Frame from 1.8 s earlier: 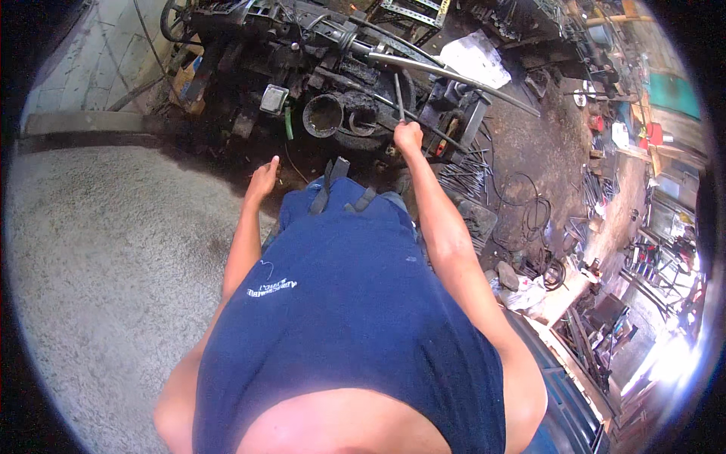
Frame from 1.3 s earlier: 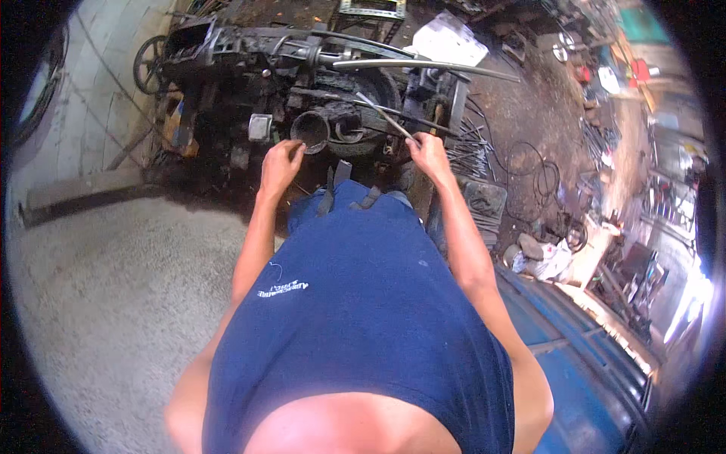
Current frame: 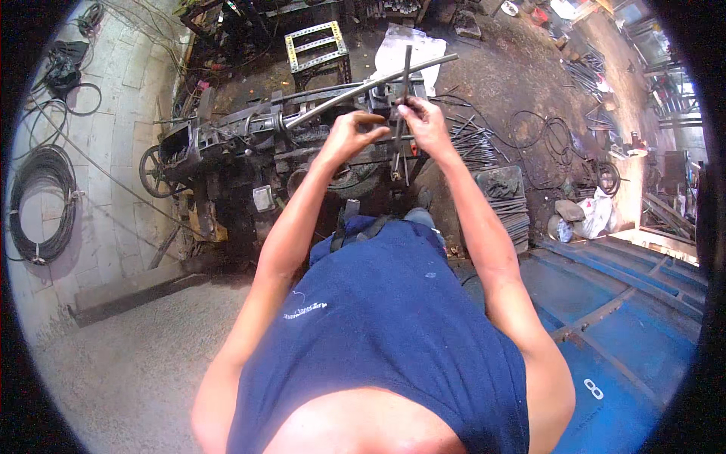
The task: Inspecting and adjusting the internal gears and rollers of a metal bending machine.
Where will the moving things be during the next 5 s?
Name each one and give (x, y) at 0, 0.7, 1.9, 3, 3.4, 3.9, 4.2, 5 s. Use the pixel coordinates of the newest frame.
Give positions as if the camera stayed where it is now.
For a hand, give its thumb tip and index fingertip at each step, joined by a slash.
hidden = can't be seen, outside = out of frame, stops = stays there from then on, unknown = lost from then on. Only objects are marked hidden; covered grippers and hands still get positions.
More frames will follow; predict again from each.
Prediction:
long steel lever bar: (372, 84) (364, 89) (390, 87) stops
short steel rod workpiece: (399, 127) (430, 120) (433, 107) (379, 107) stops
left hand: (385, 131)/(379, 119) (351, 101)/(329, 106) (373, 104)/(351, 104) (326, 105)/(319, 95) (329, 104)/(324, 90) (374, 125)/(369, 126) (379, 120)/(377, 118) (379, 117)/(378, 116)
right hand: (400, 108)/(397, 104) (445, 131)/(441, 129) (402, 110)/(400, 103) (413, 112)/(409, 106) (411, 110)/(409, 105) (412, 113)/(408, 106) (407, 113)/(403, 105) (406, 111)/(405, 103)

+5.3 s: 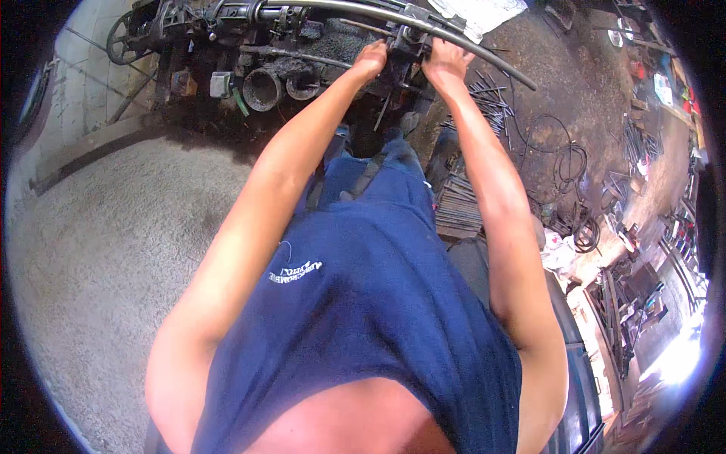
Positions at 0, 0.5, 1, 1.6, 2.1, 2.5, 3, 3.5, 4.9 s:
long steel lever bar: (406, 19) (408, 8) (415, 15) (423, 22) (428, 20) (440, 29) (447, 40) (444, 44) (453, 48)
left hand: (383, 43)/(381, 38) (262, 106)/(267, 100) (220, 103)/(228, 96) (244, 70)/(247, 62) outside outside outside outside (264, 87)/(268, 78)
right hand: (426, 54)/(434, 43) (458, 111)/(476, 110) outside (565, 57)/(559, 51) (547, 77)/(537, 81) (521, 111)/(513, 118) (515, 146)/(509, 151) (522, 133)/(513, 142) (356, 66)/(360, 62)

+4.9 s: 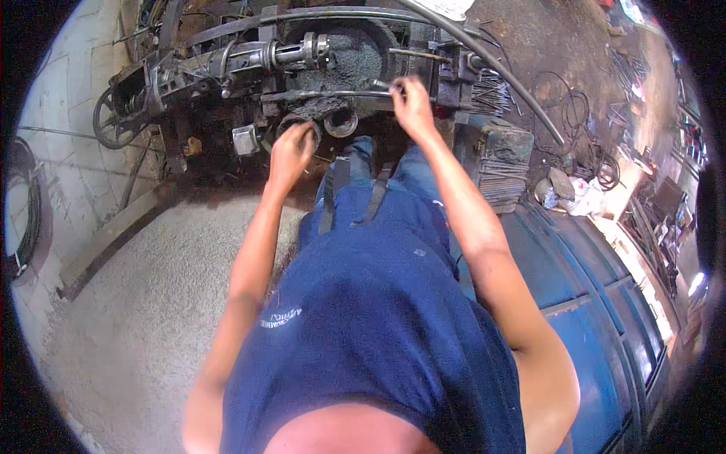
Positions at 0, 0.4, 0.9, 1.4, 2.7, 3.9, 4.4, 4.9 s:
small metal bolt-like tool: (386, 85) (401, 47) stops
left hand: (309, 134)/(309, 124) (386, 56)/(386, 39) (392, 56)/(387, 44) stops
right hand: (394, 90)/(395, 85) (411, 52)/(411, 46) (407, 52)/(407, 45) (404, 53)/(404, 47) (415, 84)/(417, 59) (400, 137)/(398, 115) (418, 78)/(424, 49) (416, 92)/(417, 67)

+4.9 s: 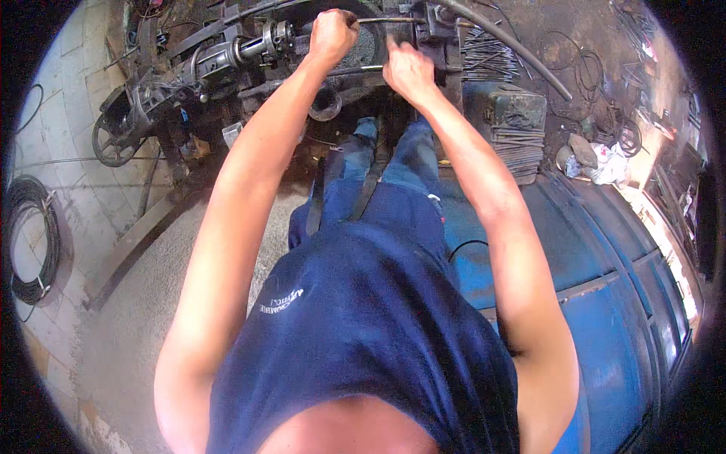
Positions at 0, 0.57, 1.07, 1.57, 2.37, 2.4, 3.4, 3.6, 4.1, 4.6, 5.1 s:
small metal bolt-like tool: (357, 20) (356, 21) (353, 71) (331, 108) (331, 102) stops
red-handled brush: hidden hidden (430, 76) (430, 76) (431, 75) (431, 75) (366, 48) (366, 48) (361, 57) (390, 92) (434, 82)
left hand: (358, 23)/(354, 17) (357, 23)/(355, 17) (343, 81)/(343, 71) (295, 143)/(285, 121) (271, 153)/(260, 131) (270, 153)/(260, 132) (271, 145)/(257, 126) (271, 149)/(256, 130) (268, 146)/(254, 127) (274, 145)/(260, 125) (276, 148)/(264, 127)
right hand: (393, 61)/(391, 35) (393, 72)/(394, 61) (359, 81)/(362, 67) (336, 106)/(340, 101) (416, 69)/(423, 72) (415, 69)/(422, 73) (372, 76)/(382, 69) (371, 66)/(380, 61) (364, 78)/(375, 66) (412, 98)/(412, 100) (435, 79)/(436, 81)

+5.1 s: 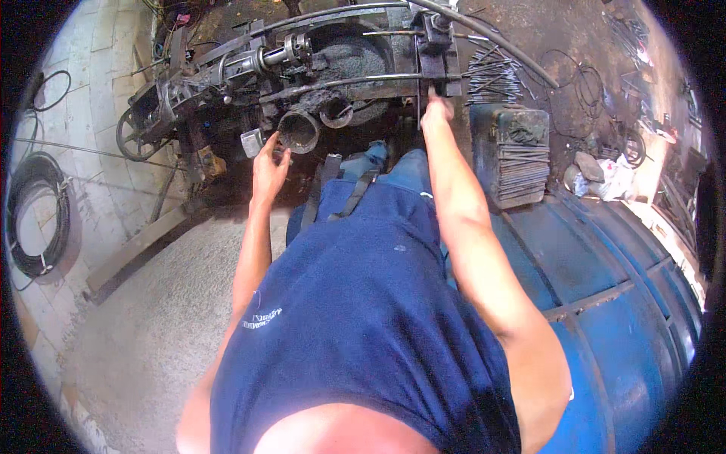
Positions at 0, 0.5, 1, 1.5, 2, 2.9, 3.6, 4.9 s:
long thin metal rod: (419, 100) (412, 90) (388, 111) (388, 120) (269, 104) (177, 131) (162, 145) (145, 158)
left hand: (288, 152)/(278, 132) (291, 158)/(280, 140) (325, 155)/(312, 136) (348, 170)/(328, 156) (271, 161)/(249, 152) (133, 121)/(127, 123) (129, 137)/(137, 141) (127, 133)/(134, 139)
right hand: (435, 93)/(437, 95) (407, 104)/(417, 103) (422, 131)/(425, 135) (431, 146)/(434, 145) (301, 128)/(303, 127) (176, 138)/(183, 122) (165, 146)/(170, 133) (151, 150)/(151, 144)

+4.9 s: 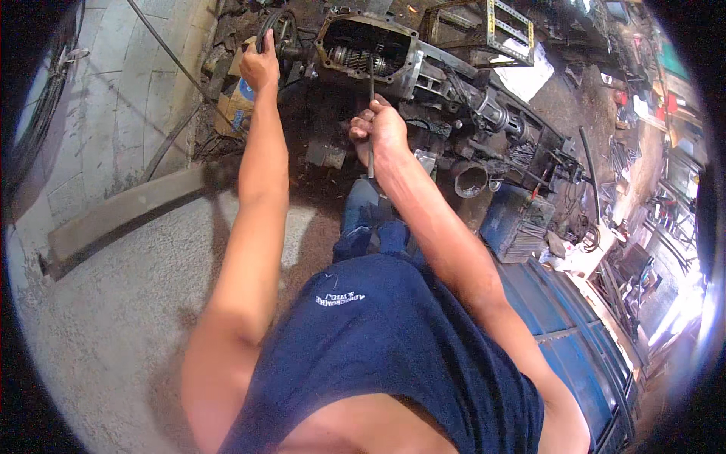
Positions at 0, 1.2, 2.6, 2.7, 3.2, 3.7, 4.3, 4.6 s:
long thin metal rod: (371, 111) (525, 203) (560, 198) (560, 198) (560, 198) (560, 198) (560, 198) hidden
green-handled switch lever: hidden hidden (418, 184) (425, 184) (448, 185) stops
sliding metal vise carriage: (567, 168) (567, 168) (567, 168) (567, 168) (568, 172) (564, 168) (557, 160) (558, 156)
left hand: (271, 33)/(257, 46) (465, 140)/(471, 117) (408, 181)/(414, 184) (411, 180)/(422, 186) (442, 181)/(422, 181) (509, 111)/(507, 98) (514, 112)/(509, 95) (517, 117)/(515, 101)
right hand: (371, 104)/(372, 95) (508, 238)/(505, 237) (552, 196)/(553, 195) (561, 189)/(561, 187) (571, 155)/(567, 154) (564, 150)/(557, 145) (554, 144)/(546, 138) (556, 148)/(548, 142)

